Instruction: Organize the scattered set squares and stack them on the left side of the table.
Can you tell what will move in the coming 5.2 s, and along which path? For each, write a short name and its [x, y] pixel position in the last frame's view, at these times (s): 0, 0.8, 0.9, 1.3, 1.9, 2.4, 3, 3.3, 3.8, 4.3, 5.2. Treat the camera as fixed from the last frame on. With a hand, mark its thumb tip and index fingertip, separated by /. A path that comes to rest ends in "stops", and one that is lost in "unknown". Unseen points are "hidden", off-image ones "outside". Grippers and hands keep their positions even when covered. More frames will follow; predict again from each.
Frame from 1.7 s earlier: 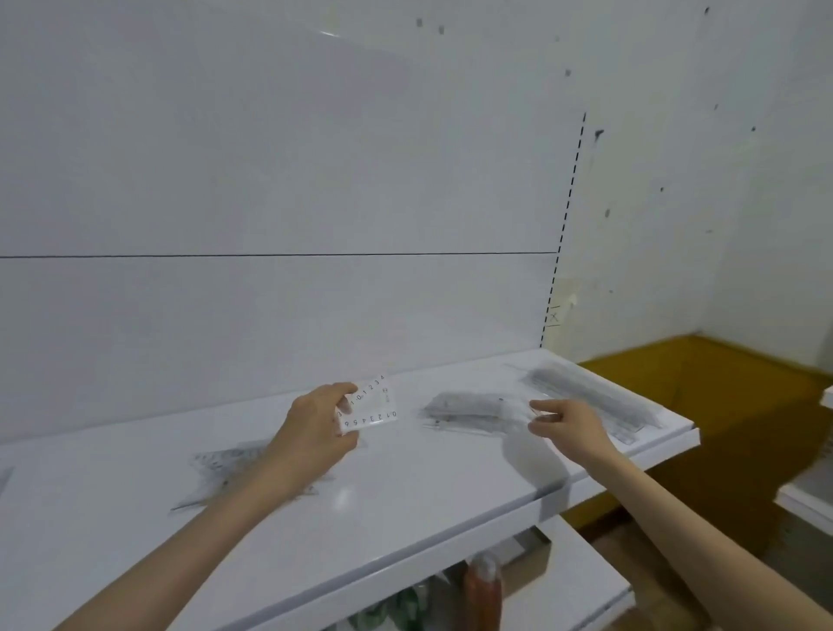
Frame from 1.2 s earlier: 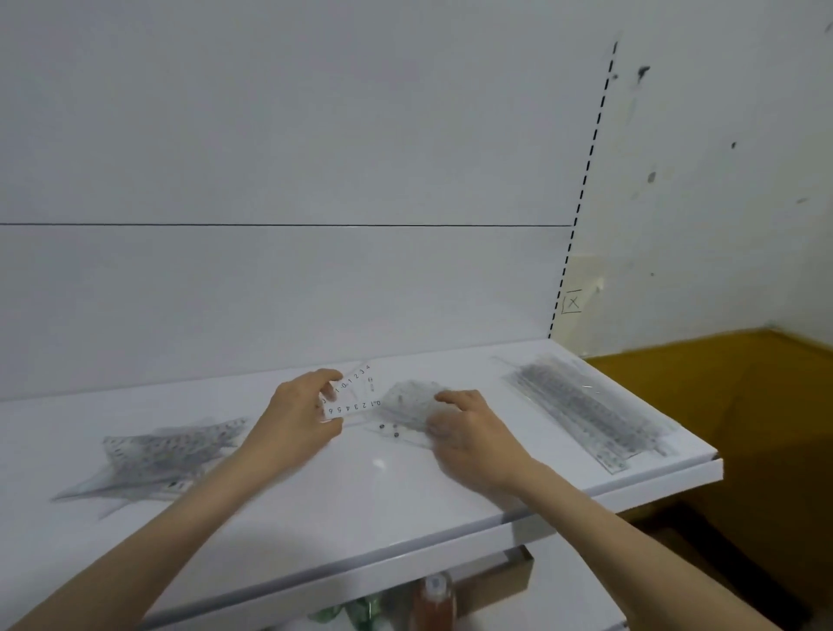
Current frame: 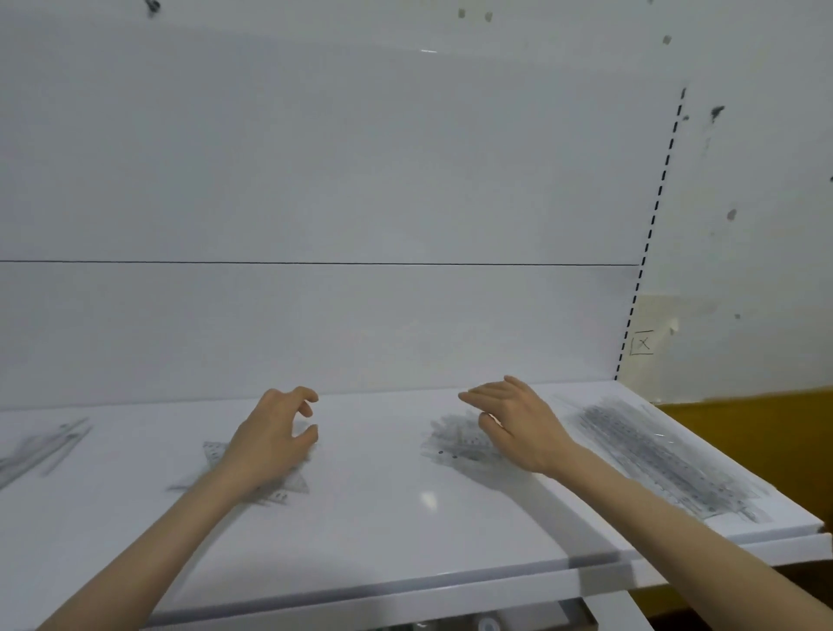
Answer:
long clear numbered set square: hidden outside outside outside outside outside outside [157, 452] [130, 445] [124, 464] [490, 417]
clear isosceles set square: hidden outside outside outside outside outside outside [198, 505] [219, 461] hidden hidden
left hand: [316, 423]/[319, 399] outside outside outside outside outside outside [122, 472]/[141, 424] [103, 470]/[109, 426] [92, 490]/[119, 427] [381, 450]/[375, 396]
right hand: [487, 411]/[460, 394] [79, 443]/[71, 415] [35, 452]/[41, 428] outside outside outside [80, 482]/[63, 488] [251, 513]/[230, 490] [261, 469]/[246, 448] [155, 486]/[154, 427] [540, 452]/[513, 424]

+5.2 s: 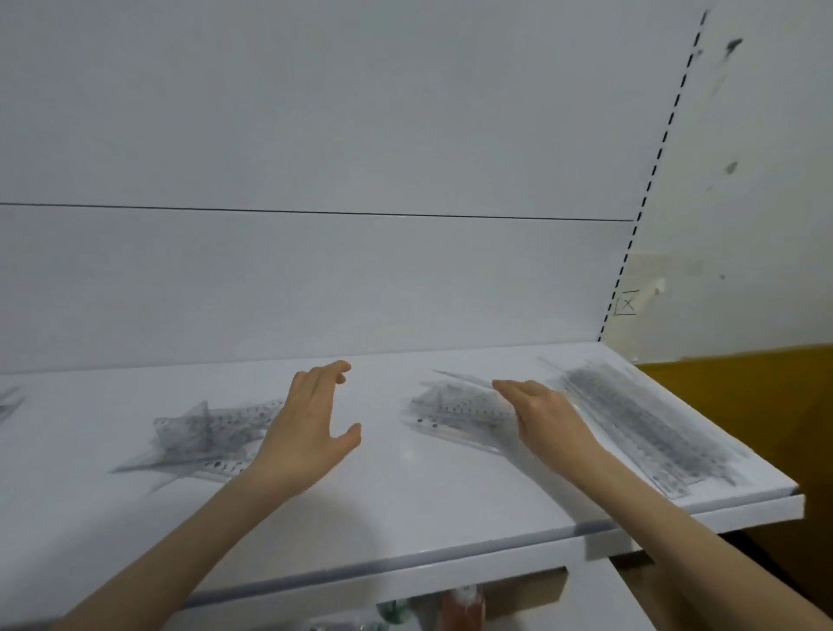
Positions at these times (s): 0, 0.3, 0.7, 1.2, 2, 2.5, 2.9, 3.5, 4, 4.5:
small clear set square: outside outside outside outside outside outside [204, 425] hidden hidden hidden
clear isosceles set square: outside outside outside outside outside outside outside [150, 446] hidden hidden
left hand: [359, 421]/[352, 363] [322, 413]/[313, 360] [93, 451]/[100, 417] outside outside outside outside [69, 474]/[59, 476] outside outside
right hand: [527, 419]/[500, 390] [517, 394]/[493, 375] [313, 360]/[287, 344] outside outside outside [184, 438]/[193, 438] [130, 454]/[125, 450] [251, 414]/[236, 397] [240, 391]/[199, 361]

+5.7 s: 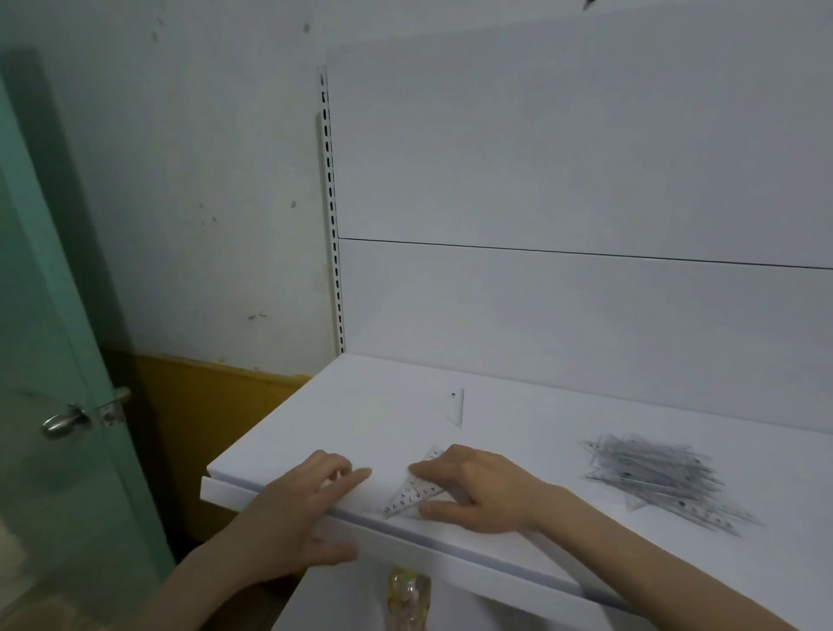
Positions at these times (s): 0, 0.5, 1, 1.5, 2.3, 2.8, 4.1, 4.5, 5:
small clear set square: [336, 484] [369, 489] [477, 447] [819, 495] [773, 502] hidden hidden hidden hidden
narrow clear numbered set square: [416, 488] [465, 528] [584, 447] outside hidden hidden hidden hidden hidden
small clear set square: [453, 405] [453, 405] [453, 405] [453, 405] [453, 405] [453, 405] [409, 443] [394, 496] [429, 460]
left hand: [371, 553]/[382, 469] [359, 494]/[360, 497] [474, 452]/[479, 428] outside [828, 517]/outside [668, 506]/[671, 492] [303, 472]/[297, 460] [340, 469]/[334, 455] [395, 460]/[395, 456]
right hand: [420, 500]/[414, 470] [469, 581]/[463, 523] [630, 469]/[619, 467] outside outside [799, 492]/[753, 454] [351, 495]/[398, 481] [403, 601]/[411, 567] [488, 470]/[479, 482]

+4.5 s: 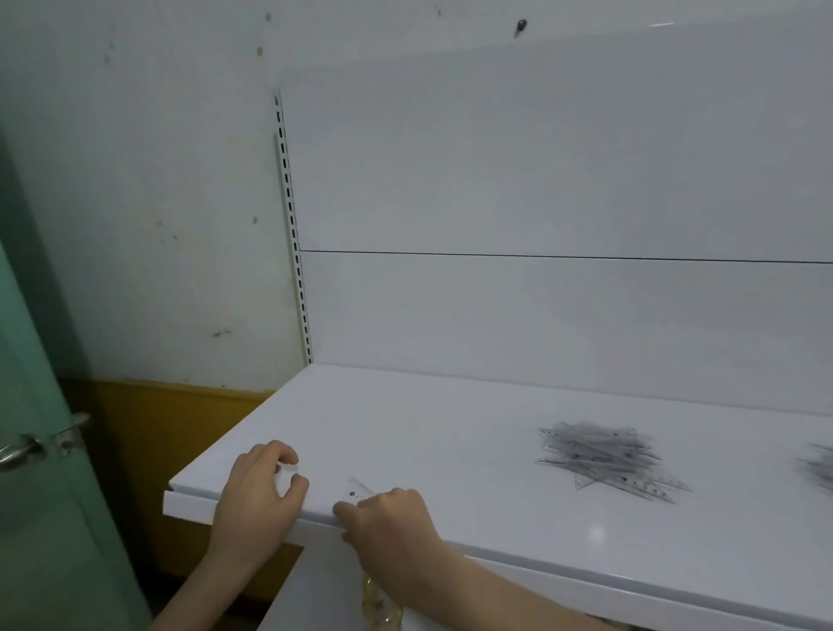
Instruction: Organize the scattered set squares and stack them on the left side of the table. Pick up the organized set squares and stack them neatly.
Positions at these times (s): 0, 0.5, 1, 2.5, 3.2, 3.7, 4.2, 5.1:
small clear set square: [359, 496] [387, 454] [596, 431] hidden hidden hidden hidden hidden
bunch of clear set squares: hidden hidden hidden [605, 421] [590, 401] [601, 383] [601, 363] [553, 366]
left hand: [303, 473]/[297, 459] [356, 459]/[355, 454] [522, 458]/[530, 457] [503, 423]/[512, 422] [554, 383]/[561, 386] [562, 359]/[587, 380] [596, 359]/[609, 352] [544, 355]/[562, 346]
right hand: [368, 593]/[374, 558] [440, 457]/[429, 467] [647, 445]/[647, 436] [617, 408]/[610, 409] [597, 399]/[608, 397] [618, 370]/[607, 365] [614, 373]/[603, 373] [627, 410]/[628, 407]

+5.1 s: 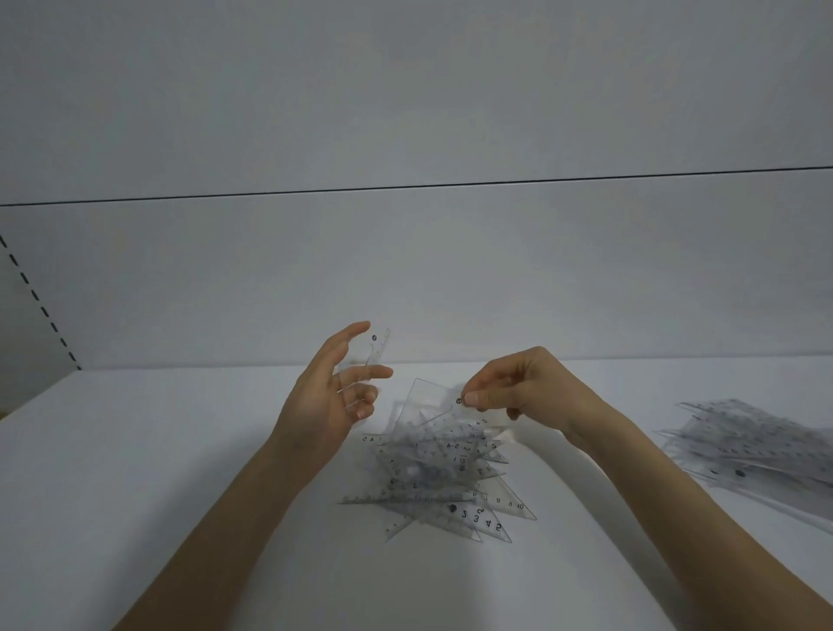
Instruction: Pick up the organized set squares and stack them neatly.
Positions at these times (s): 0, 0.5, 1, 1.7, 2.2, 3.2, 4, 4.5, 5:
bunch of clear set squares: [364, 354] [400, 389] [398, 395] [360, 364] [355, 365] [372, 371] [373, 373] [357, 369] [358, 370]
left hand: [351, 338]/[377, 322] [386, 355]/[427, 351] [394, 364]/[420, 369] [351, 335]/[372, 329] [349, 337]/[368, 329] [364, 342]/[391, 332] [368, 343]/[392, 338] [348, 341]/[373, 329] [348, 343]/[373, 332]
right hand: [465, 403]/[465, 400] [446, 368]/[444, 361] [432, 364]/[432, 362] [448, 434]/[450, 422] [448, 433]/[441, 419] [464, 371]/[459, 376] [430, 381]/[437, 370] [432, 437]/[429, 420] [411, 419]/[417, 399]

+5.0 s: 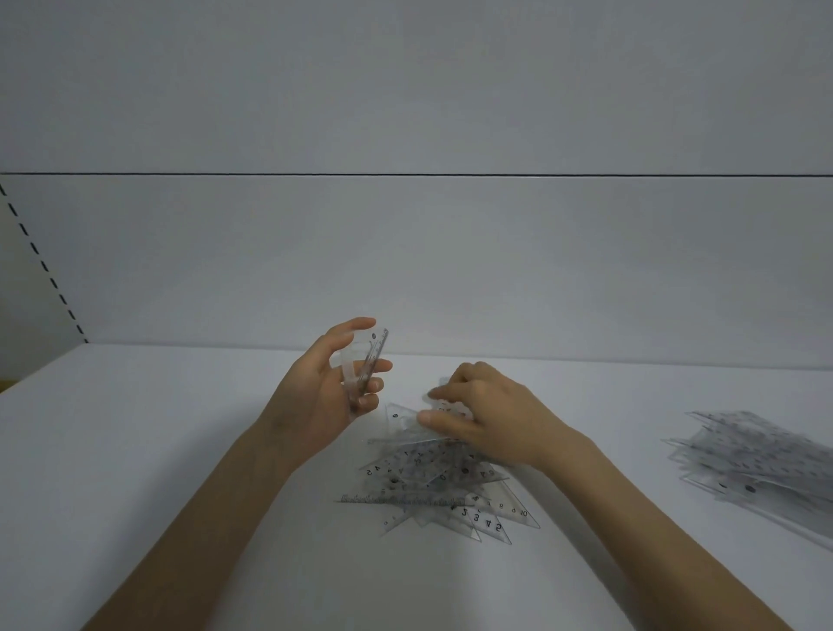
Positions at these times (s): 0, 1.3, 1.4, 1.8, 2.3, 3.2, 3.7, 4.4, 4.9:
bunch of clear set squares: [364, 360] [399, 354] [399, 357] [346, 343] [355, 361] [368, 365] [380, 367] [353, 364] [372, 377]
clear numbered set square: hidden hidden hidden hidden hidden hidden hidden [464, 420] [430, 361]
left hand: [356, 333]/[381, 322] [408, 351]/[421, 317] [409, 352]/[424, 322] [344, 318]/[361, 301] [349, 325]/[374, 319] [365, 328]/[391, 321] [381, 338]/[408, 327] [344, 321]/[373, 319] [372, 332]/[408, 342]
right hand: [416, 413]/[422, 392] [404, 370]/[407, 387] [411, 365]/[414, 391] [448, 393]/[450, 381] [452, 457]/[439, 432] [469, 352]/[459, 342] [368, 400]/[371, 399] [440, 403]/[436, 398] [476, 339]/[452, 335]

